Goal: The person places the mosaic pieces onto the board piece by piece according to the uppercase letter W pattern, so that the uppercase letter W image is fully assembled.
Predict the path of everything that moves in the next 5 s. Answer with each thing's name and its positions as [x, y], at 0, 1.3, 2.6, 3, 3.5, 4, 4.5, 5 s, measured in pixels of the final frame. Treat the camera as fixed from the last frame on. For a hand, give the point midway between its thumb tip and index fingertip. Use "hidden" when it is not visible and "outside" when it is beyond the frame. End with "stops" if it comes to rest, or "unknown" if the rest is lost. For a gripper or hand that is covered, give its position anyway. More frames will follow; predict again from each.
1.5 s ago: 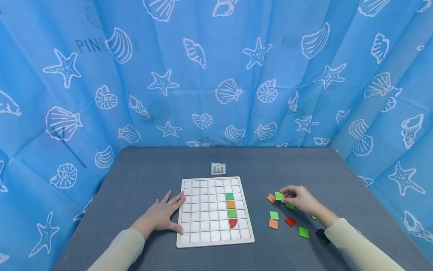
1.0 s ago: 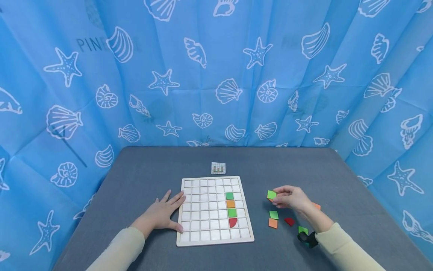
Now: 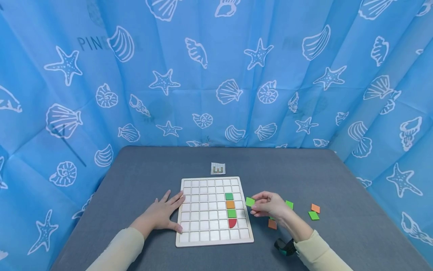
green square mosaic tile: [250, 202] [227, 223] stops
right hand: [255, 203] [232, 222] [236, 217] [248, 211] [261, 203] [274, 197] stops

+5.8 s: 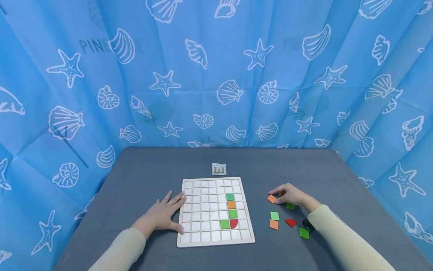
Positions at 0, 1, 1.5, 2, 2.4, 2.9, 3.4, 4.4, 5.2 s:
orange square mosaic tile: [272, 199] [274, 197] [264, 193] [249, 198] [241, 203] [231, 212] [222, 221] [215, 224] [215, 225]
right hand: [277, 199] [281, 197] [270, 193] [256, 197] [246, 202] [238, 211] [228, 220] [219, 222] [239, 210]

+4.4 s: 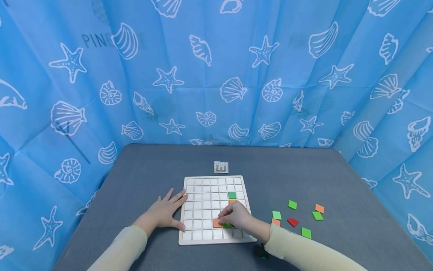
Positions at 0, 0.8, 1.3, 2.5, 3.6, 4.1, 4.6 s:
right hand: [221, 220] [241, 209] [266, 199] [279, 221] [278, 218] [280, 217] [280, 211]

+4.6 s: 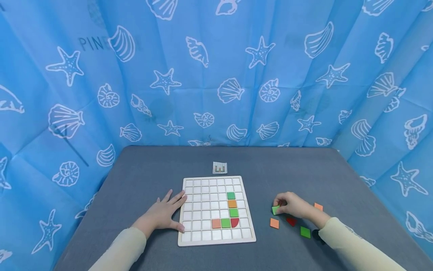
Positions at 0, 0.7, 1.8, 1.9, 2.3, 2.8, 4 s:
light green square mosaic tile: [275, 209] [271, 207] [242, 204] [240, 205] [230, 210] [220, 212] [215, 214]
right hand: [279, 211] [274, 206] [247, 203] [245, 203] [236, 207] [225, 209] [223, 208]

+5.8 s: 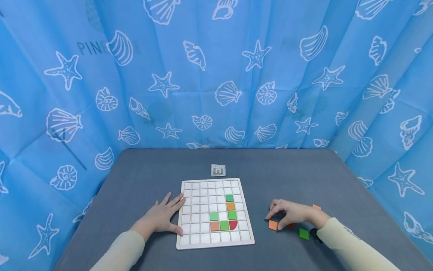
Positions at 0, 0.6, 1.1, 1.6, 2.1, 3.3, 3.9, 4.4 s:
orange square mosaic tile: [273, 225] [273, 225] [273, 222] [267, 215] [251, 203] [225, 205] [214, 207] [214, 207]
right hand: [275, 225] [275, 227] [276, 224] [270, 215] [255, 202] [229, 201] [218, 204] [218, 203]

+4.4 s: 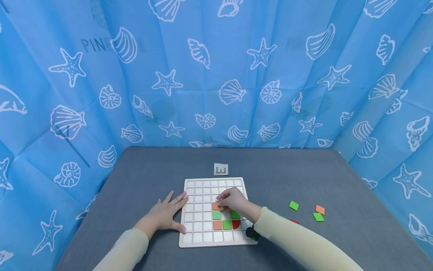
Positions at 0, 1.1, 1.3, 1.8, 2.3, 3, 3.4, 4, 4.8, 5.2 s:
green square mosaic tile: [294, 205] [294, 205] [294, 205] [294, 205] [295, 206] [295, 204] [289, 204] [268, 199] [243, 194] [235, 196]
right hand: [221, 202] [274, 188] [282, 189] [295, 202] [297, 207] [300, 205] [294, 203] [273, 197] [248, 191] [240, 192]

